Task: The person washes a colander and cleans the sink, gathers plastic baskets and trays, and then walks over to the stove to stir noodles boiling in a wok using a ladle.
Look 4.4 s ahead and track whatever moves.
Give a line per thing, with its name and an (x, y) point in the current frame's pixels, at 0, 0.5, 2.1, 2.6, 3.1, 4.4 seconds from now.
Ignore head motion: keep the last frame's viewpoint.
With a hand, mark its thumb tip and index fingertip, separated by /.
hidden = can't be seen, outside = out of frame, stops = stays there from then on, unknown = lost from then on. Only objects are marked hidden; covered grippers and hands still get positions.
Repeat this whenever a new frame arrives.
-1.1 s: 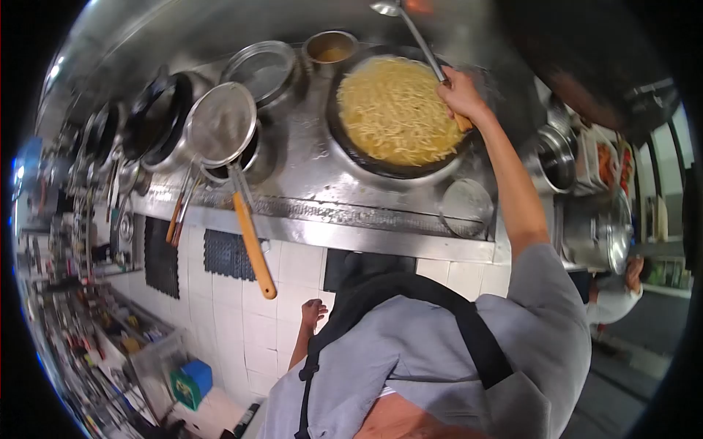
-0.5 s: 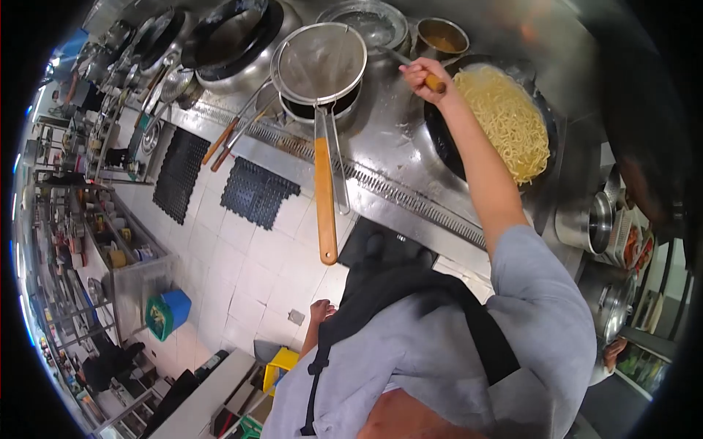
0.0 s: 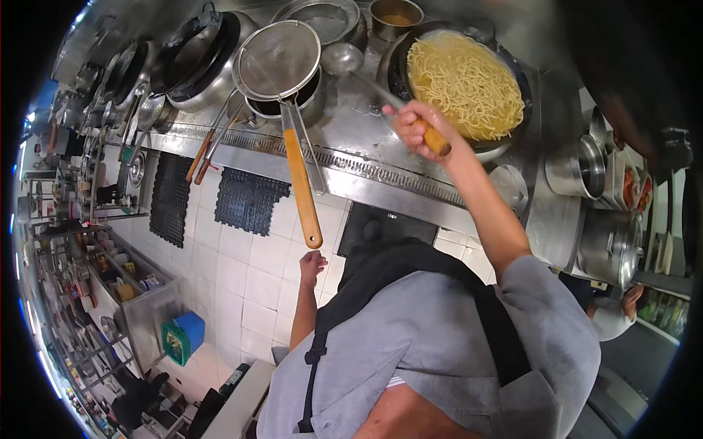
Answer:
steel ladle with wooden handle: (388, 97) (466, 225) (526, 236) (526, 236) (526, 236) hidden
left hand: (318, 252)/(321, 254) (346, 297)/(343, 299) (422, 244)/(419, 242) (461, 307)/(459, 302) (503, 349)/(501, 347) (461, 386)/(461, 384)
right hand: (404, 111)/(393, 111) (482, 245)/(460, 241) (466, 350)/(465, 351) (420, 385)/(419, 385) (398, 381)/(400, 383) (379, 368)/(379, 365)

